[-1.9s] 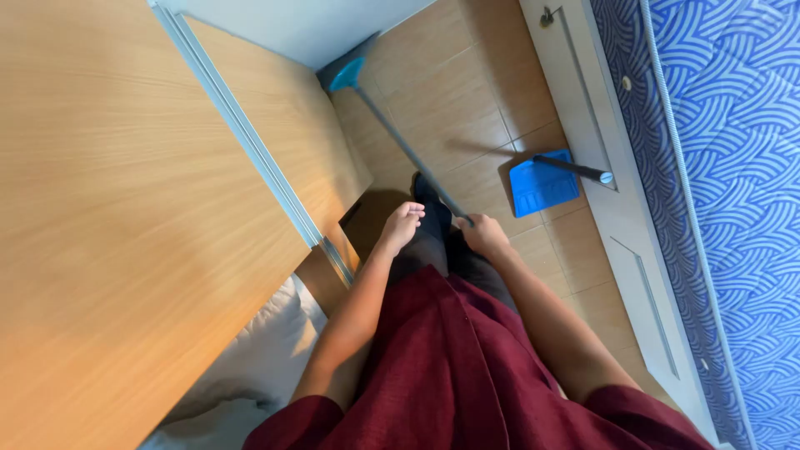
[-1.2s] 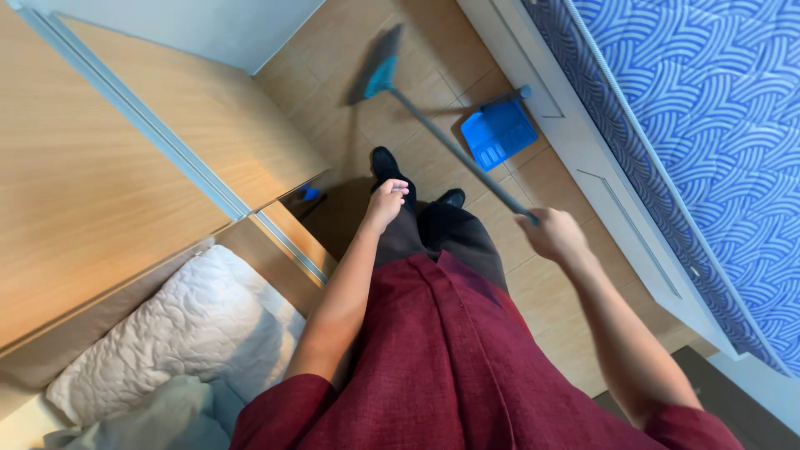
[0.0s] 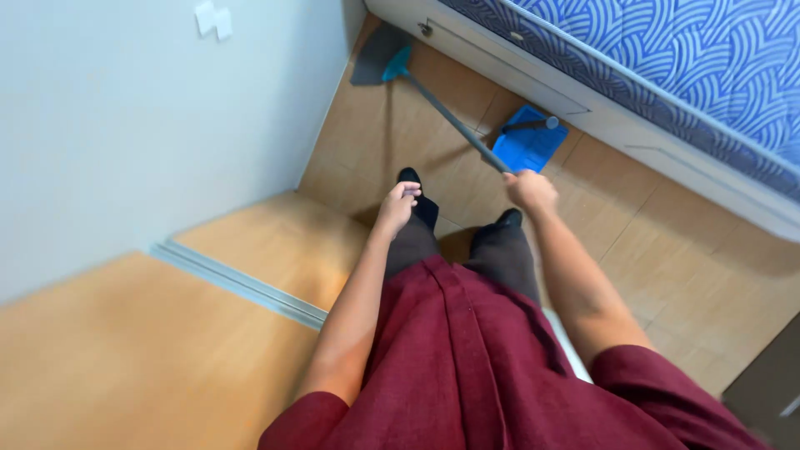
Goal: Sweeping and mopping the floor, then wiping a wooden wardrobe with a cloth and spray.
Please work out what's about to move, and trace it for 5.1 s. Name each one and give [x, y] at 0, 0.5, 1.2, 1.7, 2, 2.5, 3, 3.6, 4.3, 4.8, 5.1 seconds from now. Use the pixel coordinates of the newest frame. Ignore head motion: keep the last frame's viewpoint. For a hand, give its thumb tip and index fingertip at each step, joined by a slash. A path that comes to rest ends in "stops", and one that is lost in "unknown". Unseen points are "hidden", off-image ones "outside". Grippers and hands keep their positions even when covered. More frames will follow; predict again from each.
broom with teal head and grey handle: [438, 106] [430, 113] [537, 248] [565, 316] [603, 291] [448, 116] [626, 234] [456, 178] [386, 211] [538, 217] [634, 259]
blue dustpan with black handle: [529, 140] [529, 140] [529, 140] [528, 144] [471, 145] [336, 133] [386, 160] [412, 196] [445, 192] [497, 211] [505, 224]
left hand: [409, 195]/[418, 186] [414, 170]/[423, 166] [568, 138]/[563, 103] [528, 131]/[529, 128] [435, 161]/[438, 147] [310, 189]/[305, 186] [340, 221]/[335, 219] [400, 276]/[405, 282] [428, 278]/[421, 272] [460, 282]/[454, 270] [468, 281]/[465, 269]
right hand: [505, 175]/[517, 183] [500, 200]/[508, 206] [570, 364]/[566, 367] outside [658, 389]/[659, 404] [519, 178]/[529, 179] [706, 319]/[722, 325] [551, 231]/[558, 234] [462, 232]/[475, 231] [636, 278]/[646, 276] [729, 348]/[740, 356]

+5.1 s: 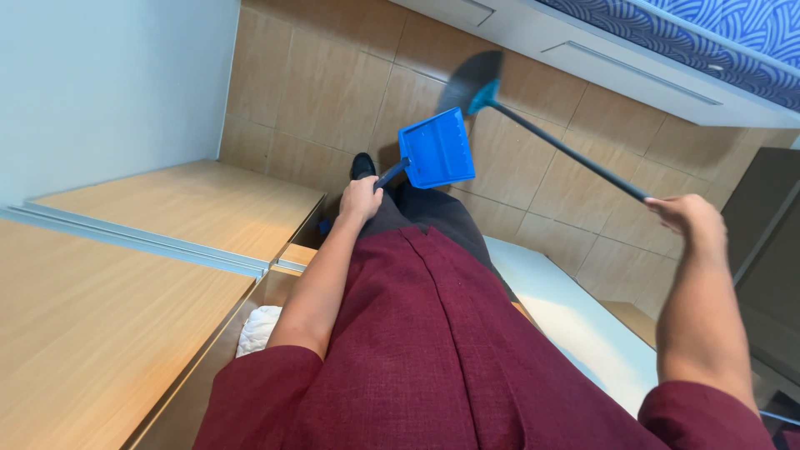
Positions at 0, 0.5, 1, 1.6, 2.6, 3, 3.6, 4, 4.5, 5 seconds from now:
broom with teal head and grey handle: [549, 139] [391, 87] [309, 148] [410, 82] [496, 143] [587, 176] [530, 185] [560, 193] [612, 163] [569, 206]
blue dustpan with black handle: [436, 150] [401, 146] [377, 149] [312, 143] [264, 82] [338, 89] [421, 63] [449, 56] [496, 86] [561, 106]
left hand: [380, 190]/[377, 178] [366, 195]/[363, 188] [353, 196]/[350, 189] [274, 196]/[275, 201] [238, 159]/[240, 160] [289, 140]/[294, 144] [341, 96]/[340, 102] [380, 54]/[377, 61] [449, 65]/[441, 70] [504, 94]/[497, 86]
right hand: [645, 203]/[657, 211] [512, 146]/[524, 152] [398, 150]/[414, 146] [537, 131]/[548, 133] [593, 208]/[608, 205] [662, 263]/[671, 277] [557, 283]/[557, 297] [538, 302]/[523, 314] [551, 217]/[528, 226] [503, 286]/[501, 290]

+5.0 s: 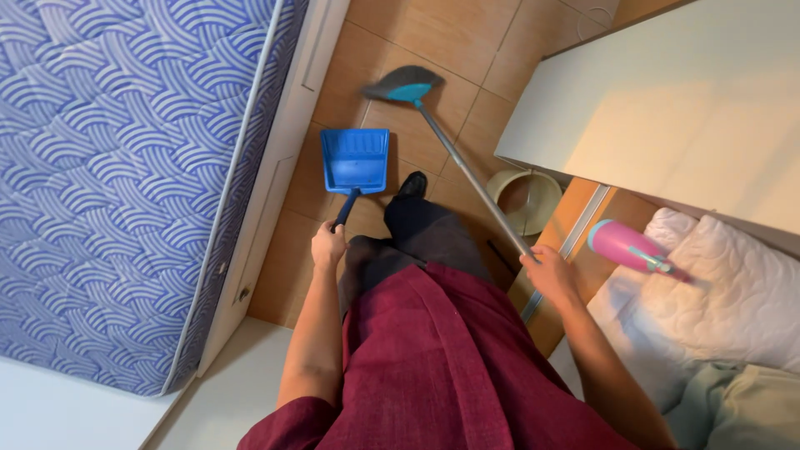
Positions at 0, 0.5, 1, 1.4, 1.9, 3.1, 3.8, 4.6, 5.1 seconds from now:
broom with teal head and grey handle: [456, 157] [486, 41] [466, 143] [439, 55] [424, 135] [488, 16] [392, 194] [368, 251] [379, 224]
blue dustpan with black handle: [355, 162] [381, 129] [379, 120] [367, 114] [371, 119] [378, 113] [345, 148] [322, 167] [306, 175]
left hand: [341, 225]/[336, 222] [349, 192]/[342, 188] [345, 180]/[340, 174] [350, 195]/[339, 176] [342, 188]/[338, 172] [339, 186]/[337, 173] [317, 207]/[314, 197] [289, 212]/[285, 200] [272, 221]/[267, 210]
right hand: [524, 258]/[531, 252] [481, 116]/[501, 86] [512, 274]/[512, 248] [433, 124]/[449, 124] [426, 266]/[421, 265] [481, 135]/[495, 123] [438, 296]/[446, 276] [390, 363]/[405, 343] [365, 312]/[376, 310]

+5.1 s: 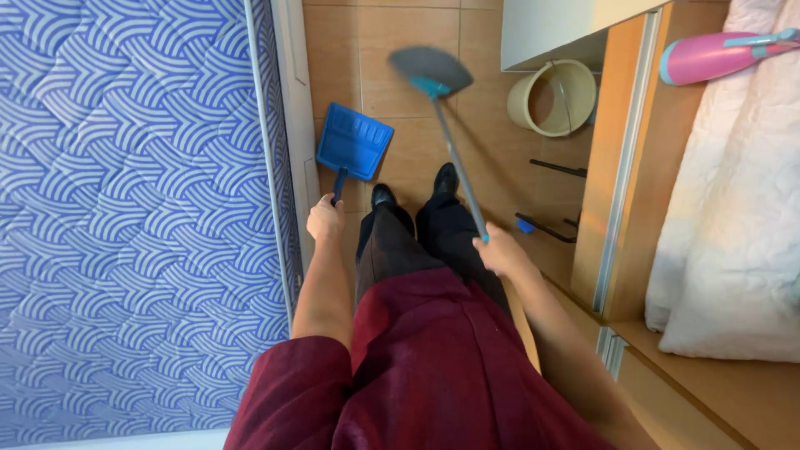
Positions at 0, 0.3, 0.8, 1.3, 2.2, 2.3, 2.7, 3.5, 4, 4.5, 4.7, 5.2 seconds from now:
broom with teal head and grey handle: [451, 148] [450, 194] [410, 162] [435, 158] [435, 256] [438, 248] [410, 203] [443, 299] [409, 200] [431, 301] [454, 276] [431, 245]
blue dustpan with black handle: [354, 144] [351, 147] [347, 172] [346, 183] [344, 238] [345, 248] [350, 304] [360, 298] [356, 276] [357, 276] [358, 276] [354, 269]
left hand: [341, 201]/[331, 195] [335, 208]/[327, 202] [331, 236]/[321, 230] [336, 250]/[327, 244] [352, 295]/[344, 291] [354, 308]/[346, 303] [353, 359]/[346, 356] [367, 355]/[368, 348] [370, 337]/[371, 332] [372, 333]/[369, 329] [372, 332]/[370, 326] [376, 327]/[373, 337]
right hand: [476, 239]/[484, 235] [568, 276]/[562, 262] [458, 246]/[467, 241] [590, 211]/[591, 225] [557, 279]/[568, 272] [589, 266]/[595, 264] [457, 255]/[476, 254] [555, 335]/[571, 339] [462, 272]/[471, 269] [558, 325]/[551, 320] [611, 317]/[596, 310] [470, 325]/[474, 294]

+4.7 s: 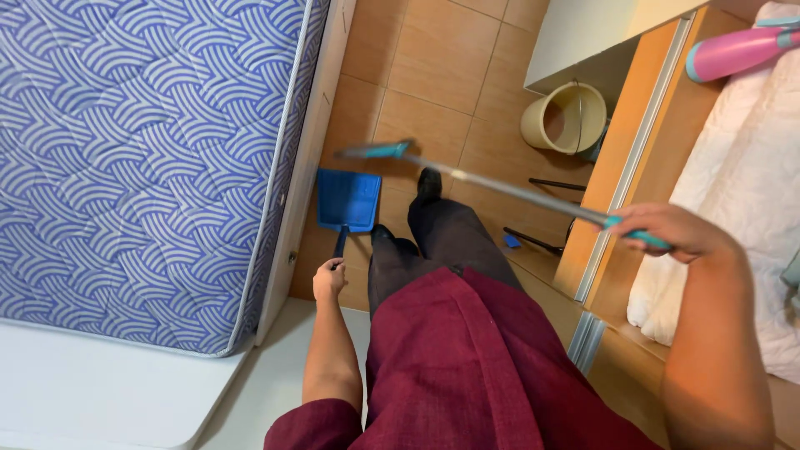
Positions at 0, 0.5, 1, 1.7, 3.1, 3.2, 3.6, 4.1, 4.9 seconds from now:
broom with teal head and grey handle: [462, 176] [438, 166] [430, 176] [550, 41] [379, 237] [392, 240] [515, 171] [712, 80] [436, 128]
blue dustpan with black handle: [348, 201] [343, 196] [352, 194] [429, 88] [332, 236] [335, 232] [394, 175] [517, 44] [501, 79]
left hand: [344, 263]/[343, 259] [348, 263]/[341, 277] [348, 245]/[341, 249] [408, 148]/[396, 151] [330, 292]/[331, 294] [335, 287]/[333, 291] [359, 219]/[351, 218] [444, 57]/[435, 53] outside
right hand: [618, 229]/[601, 230] [458, 256]/[466, 234] [555, 234]/[527, 231] [549, 139]/[547, 134] [491, 273]/[483, 270] [520, 266]/[508, 267] [614, 263]/[586, 236] [758, 204]/[718, 186] [368, 50]/[357, 87]

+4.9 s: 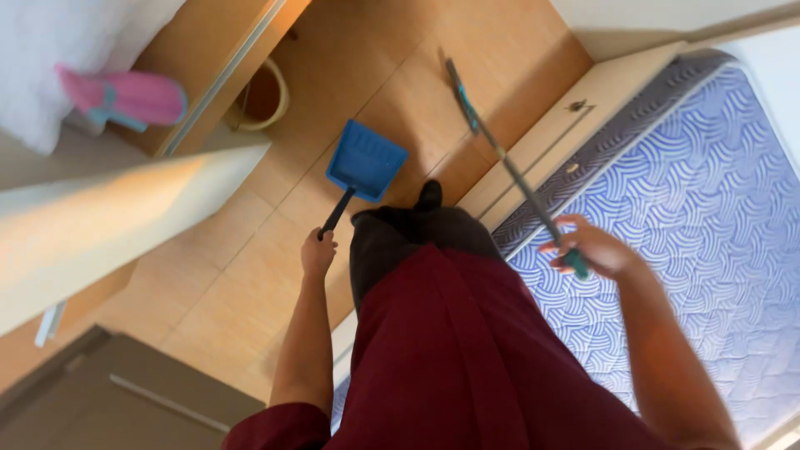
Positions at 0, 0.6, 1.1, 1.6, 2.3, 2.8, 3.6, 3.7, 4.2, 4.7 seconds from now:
broom with teal head and grey handle: [504, 157] [581, 139] [448, 205] [498, 187] [575, 136] [528, 95] [480, 69] [465, 107] [588, 98] [466, 86]
blue dustpan with black handle: [366, 162] [420, 150] [419, 138] [405, 139] [428, 123] [433, 87] [419, 98] [418, 95] [414, 89] [384, 75]
left hand: [330, 231]/[326, 230] [385, 185]/[372, 187] [385, 175]/[375, 170] [355, 166]/[350, 167] [369, 165]/[368, 167] [397, 150]/[390, 148] [398, 166]/[377, 151] [397, 164]/[386, 152] [370, 138]/[368, 130] [341, 134]/[338, 125]
right hand: [557, 243]/[555, 220] [582, 216]/[589, 203] [426, 296]/[433, 285] [442, 273]/[474, 263] [577, 226]/[572, 224] [530, 196]/[530, 180] [482, 162]/[486, 147] [496, 217]/[497, 222] [580, 192]/[570, 185] [449, 191]/[450, 202]

